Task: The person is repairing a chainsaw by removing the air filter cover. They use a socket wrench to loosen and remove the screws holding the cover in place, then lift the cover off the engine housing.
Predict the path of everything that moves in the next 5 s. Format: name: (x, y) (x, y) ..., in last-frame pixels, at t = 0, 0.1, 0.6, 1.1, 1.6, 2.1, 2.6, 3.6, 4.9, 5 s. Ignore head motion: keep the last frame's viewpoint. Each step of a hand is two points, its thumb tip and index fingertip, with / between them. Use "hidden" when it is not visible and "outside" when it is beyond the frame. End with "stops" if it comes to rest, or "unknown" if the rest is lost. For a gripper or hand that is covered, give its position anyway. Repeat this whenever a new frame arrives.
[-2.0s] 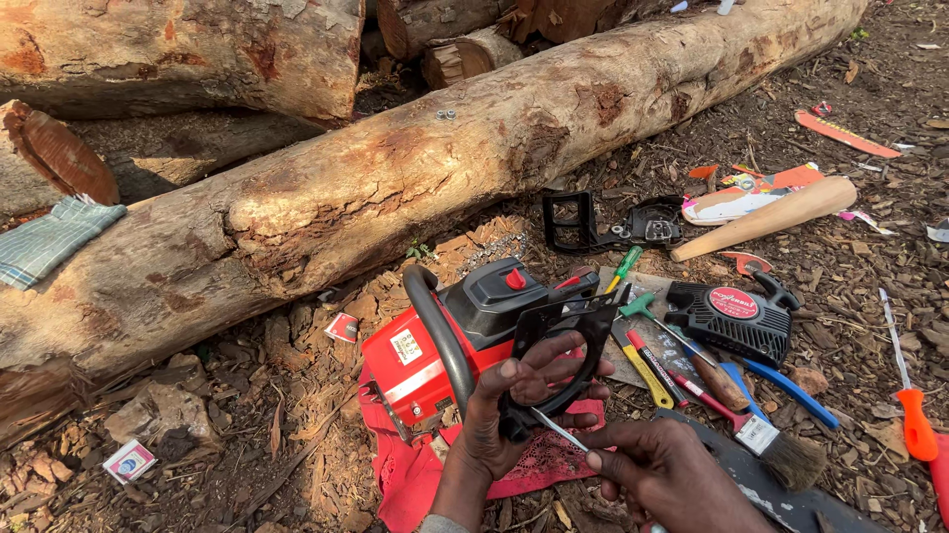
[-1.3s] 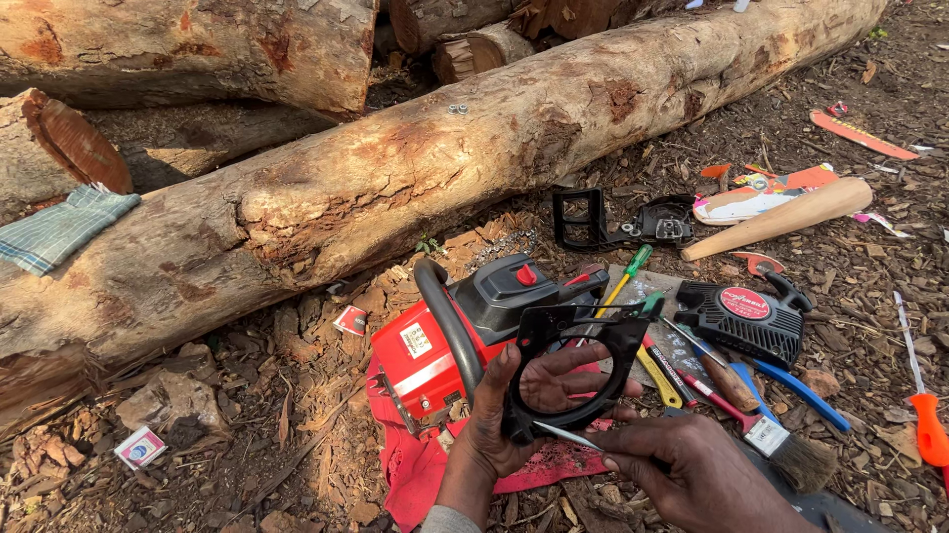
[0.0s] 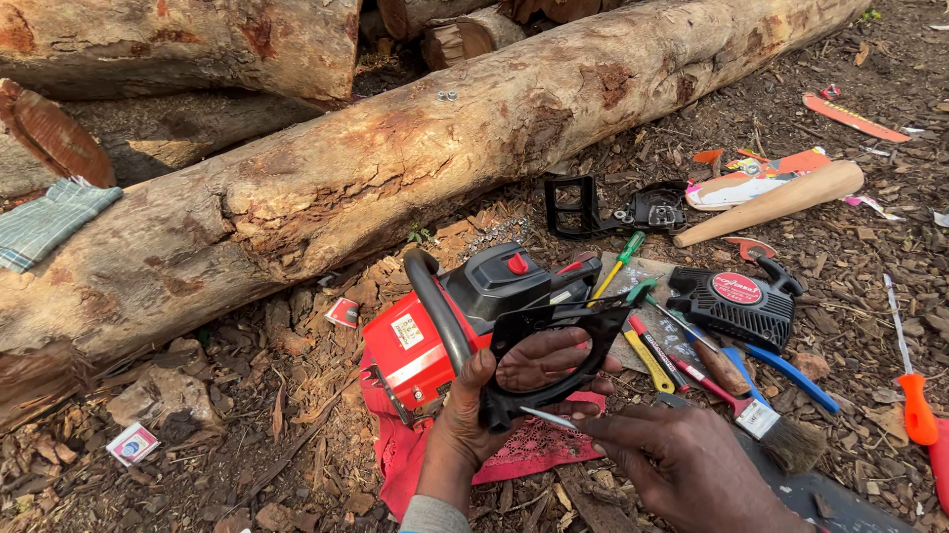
black plastic cover with round opening: (552, 357) (553, 357) (566, 365) (567, 358) (571, 344) (570, 342) (560, 338) (558, 333) (564, 337) (558, 329)
metal T-shaped socket wrench: (571, 426) (568, 428) (565, 430) (569, 432) (609, 410) (575, 408) (558, 423) (557, 421) (560, 417) (586, 416)
left hand: (472, 355)/(580, 336) (480, 361)/(582, 337) (508, 373)/(590, 346) (509, 369)/(588, 343) (523, 384)/(595, 321) (555, 387)/(586, 307) (540, 389)/(578, 305) (540, 382)/(572, 309) (563, 380)/(569, 307) (549, 374)/(562, 301)
right hand: (626, 462)/(583, 425) (629, 469)/(582, 429) (625, 467)/(573, 431) (621, 467)/(574, 442) (635, 433)/(610, 400) (599, 439)/(576, 407) (578, 450)/(556, 414) (593, 454)/(563, 414) (593, 454)/(565, 415) (595, 429)/(579, 403)

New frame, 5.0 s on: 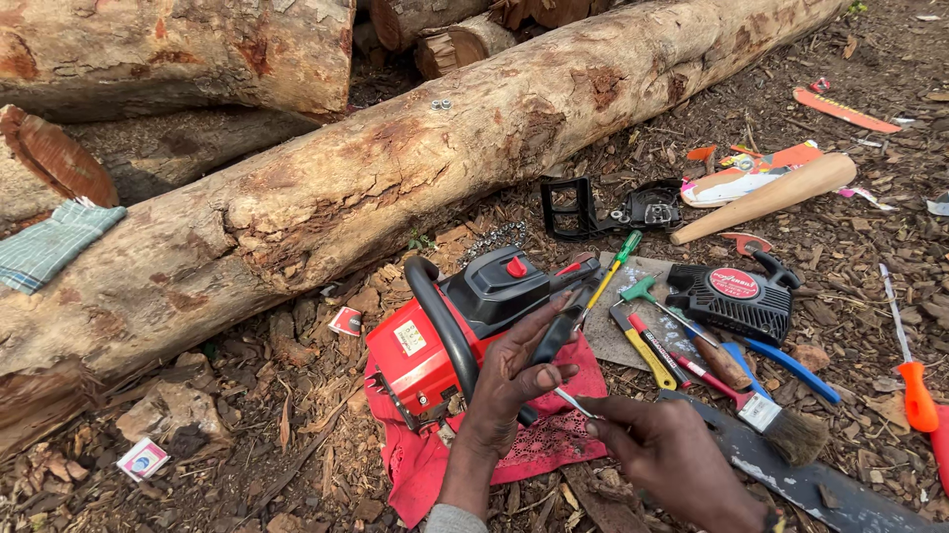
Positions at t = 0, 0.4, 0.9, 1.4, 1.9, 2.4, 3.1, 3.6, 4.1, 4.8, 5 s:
black plastic cover with round opening: (559, 330) (557, 332) (575, 339) (568, 343) (562, 351) (560, 349) (557, 346) (556, 352) (558, 351) (558, 333) (557, 340)
metal T-shaped socket wrench: (590, 415) (618, 400) (583, 417) (561, 419) (616, 427) (683, 437) (691, 445) (686, 443) (690, 431) (588, 427) (655, 422)
left hand: (551, 375)/(561, 302) (538, 358)/(565, 302) (564, 379)/(584, 314) (567, 377)/(577, 312) (560, 385)/(573, 317) (555, 392)/(567, 319) (556, 383)/(566, 318) (551, 393)/(568, 320) (551, 386)/(569, 320) (544, 370)/(573, 326) (528, 342)/(561, 315)
right hand: (599, 428)/(582, 402) (622, 393)/(608, 409) (599, 421)/(585, 396) (595, 432)/(569, 402) (593, 444)/(553, 408) (598, 449)/(551, 405) (600, 463)/(548, 403) (597, 454)/(549, 406) (598, 461)/(551, 403) (586, 448)/(560, 405) (636, 390)/(620, 385)

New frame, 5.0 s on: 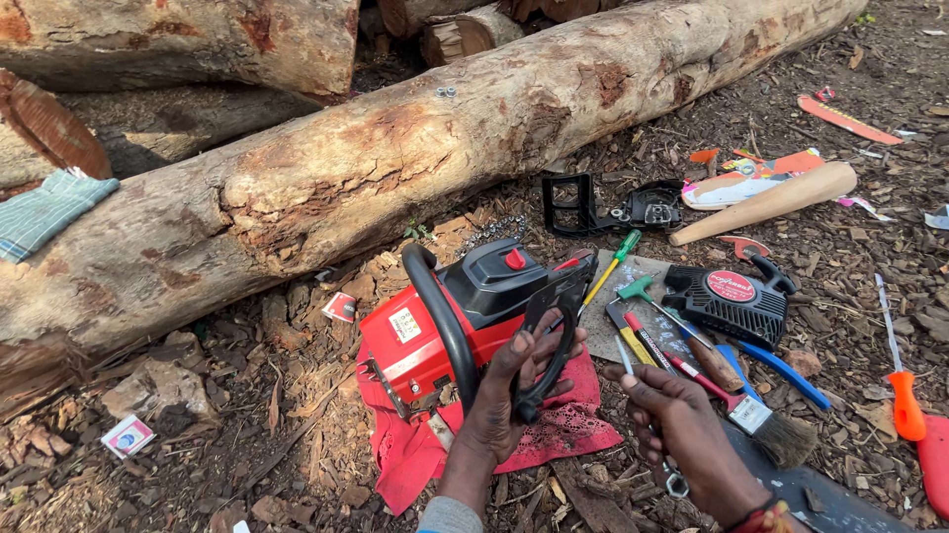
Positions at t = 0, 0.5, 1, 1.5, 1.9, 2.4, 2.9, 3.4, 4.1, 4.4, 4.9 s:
black plastic cover with round opening: (552, 335) (545, 351) (574, 351) (562, 356) (577, 357) (562, 339) (567, 356) (562, 351) (579, 377) (577, 375) (584, 370)
metal T-shaped socket wrench: (649, 416) (588, 425) (588, 425) (588, 425) (588, 425) (588, 425) (588, 425) (588, 425) hidden hidden hidden
red-handled paintbrush: (738, 406) (748, 404) (760, 372) (604, 353) (634, 384) (652, 366) (650, 335) (644, 352) (640, 367) (727, 296) (717, 309)
left hand: (523, 334)/(557, 310) (530, 335)/(549, 329) (520, 330)/(590, 326) (494, 332)/(589, 330) (524, 340)/(594, 335) (521, 322)/(570, 316) (547, 318)/(577, 337) (534, 316)/(569, 332) (516, 327)/(614, 351) (520, 328)/(598, 355) (533, 324)/(609, 347)
right hand: (628, 389)/(612, 382) (660, 370)/(656, 351) (737, 341)/(763, 334) (637, 353)/(653, 334) (644, 393)/(653, 379) (660, 360)/(671, 348) (661, 359)/(668, 351) (644, 364)/(648, 359) (657, 361)/(650, 351) (722, 299)/(726, 285) (727, 308)/(727, 292)

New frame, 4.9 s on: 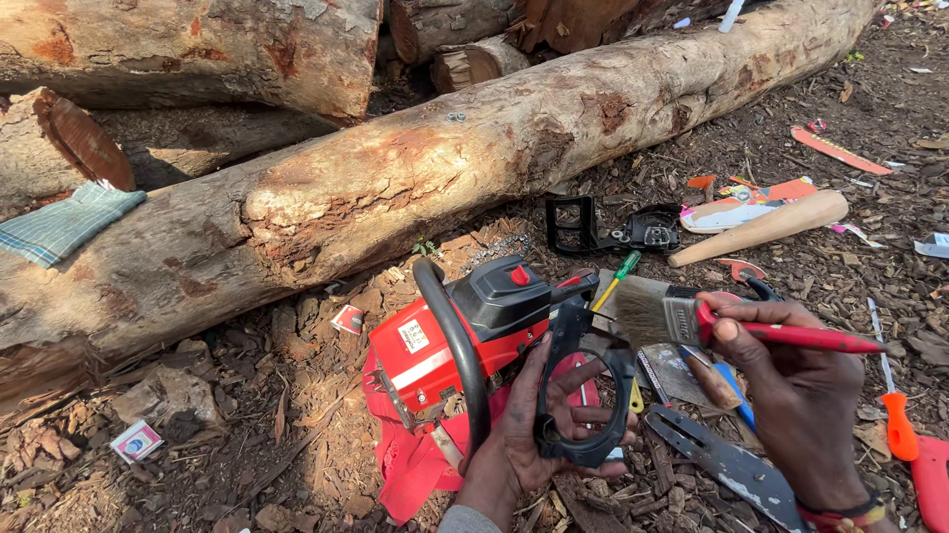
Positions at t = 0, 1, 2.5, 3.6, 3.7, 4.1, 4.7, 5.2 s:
black plastic cover with round opening: (586, 385) (550, 358) (529, 341) (523, 335) (517, 328) (535, 337) (544, 340) (522, 324)
metal T-shaped socket wrench: hidden hidden (702, 414) (648, 462) (667, 450) (641, 462) (639, 456) (625, 464)
red-handled paintbrush: (712, 323) (646, 399) (721, 417) stops
left hand: (536, 339)/(609, 363) (512, 324)/(559, 329) (443, 315)/(553, 304) (443, 316)/(553, 296) (431, 315)/(540, 291) (442, 319)/(554, 301) (460, 314)/(570, 303) (435, 316)/(548, 289)
right hand: (723, 326)/(723, 310) (651, 384)/(644, 382) (733, 412)/(713, 400) (643, 463)/(650, 446) (664, 465)/(668, 443) (641, 470)/(645, 448) (642, 458)/(648, 449) (629, 469)/(634, 454)

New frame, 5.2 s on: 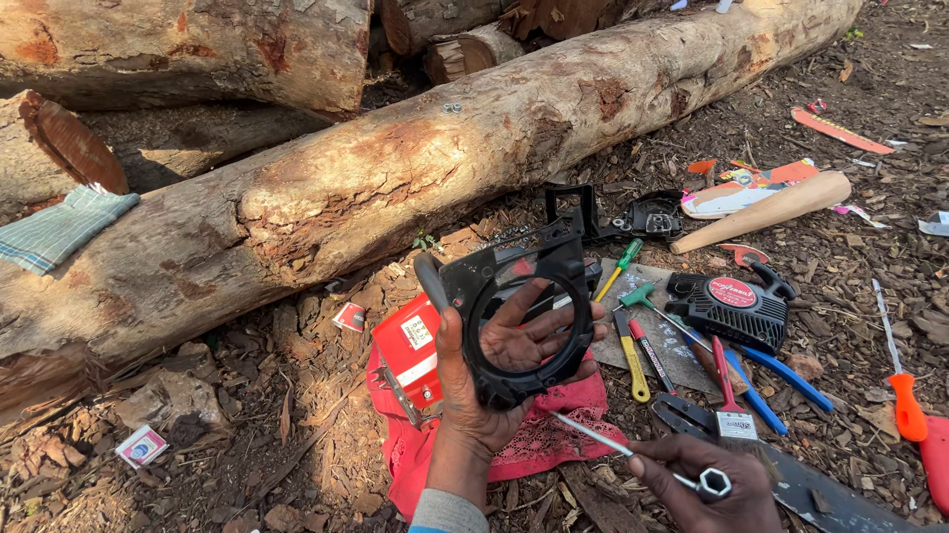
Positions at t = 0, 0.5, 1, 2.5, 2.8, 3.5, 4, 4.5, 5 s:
black plastic cover with round opening: (526, 317) (544, 327) (539, 325) (534, 320) (537, 325) (546, 330) (555, 329) (576, 341) (577, 339)
metal T-shaped socket wrench: (635, 455) (646, 443) (645, 447) (649, 437) stops
left hand: (438, 311)/(552, 281) (466, 314)/(567, 289) (455, 313)/(561, 287) (450, 308)/(557, 287) (456, 310)/(561, 288) (467, 310)/(569, 288) (495, 316)/(579, 294) (545, 327)/(591, 314) (540, 324)/(591, 315)
right hand: (637, 457)/(641, 442) (647, 449)/(653, 435) (645, 454)/(649, 440) (656, 446)/(658, 426) (654, 445)/(656, 430) stops

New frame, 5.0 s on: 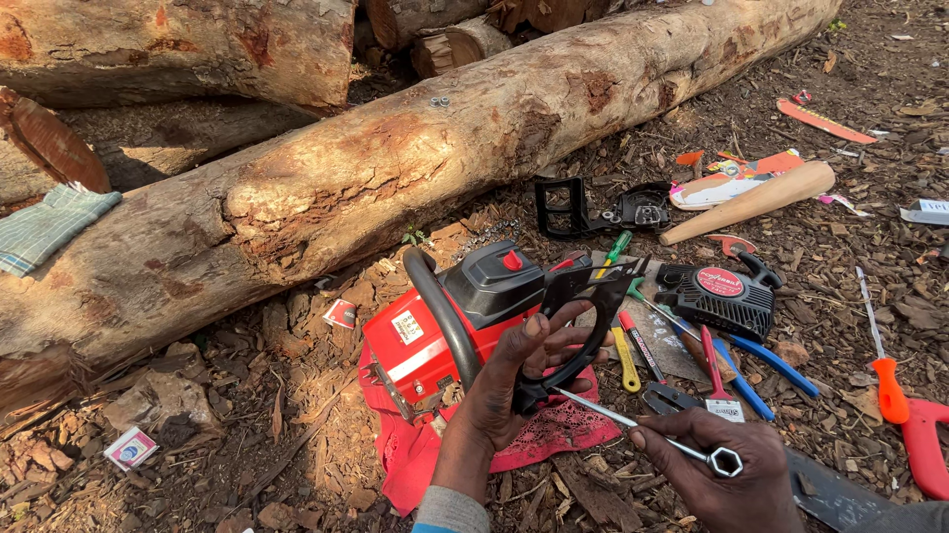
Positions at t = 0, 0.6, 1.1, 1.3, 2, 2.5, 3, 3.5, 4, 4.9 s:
black plastic cover with round opening: (568, 332) (553, 324) (554, 326) (546, 322) (554, 325) (555, 325) (554, 330) (566, 344) (566, 345) (551, 335)
left hand: (530, 317)/(582, 307) (501, 314)/(568, 295) (501, 313)/(571, 293) (493, 308)/(567, 289) (504, 312)/(570, 293) (505, 311)/(569, 292) (509, 307)/(569, 302) (524, 298)/(593, 325) (526, 295)/(594, 325) (497, 289)/(578, 306)

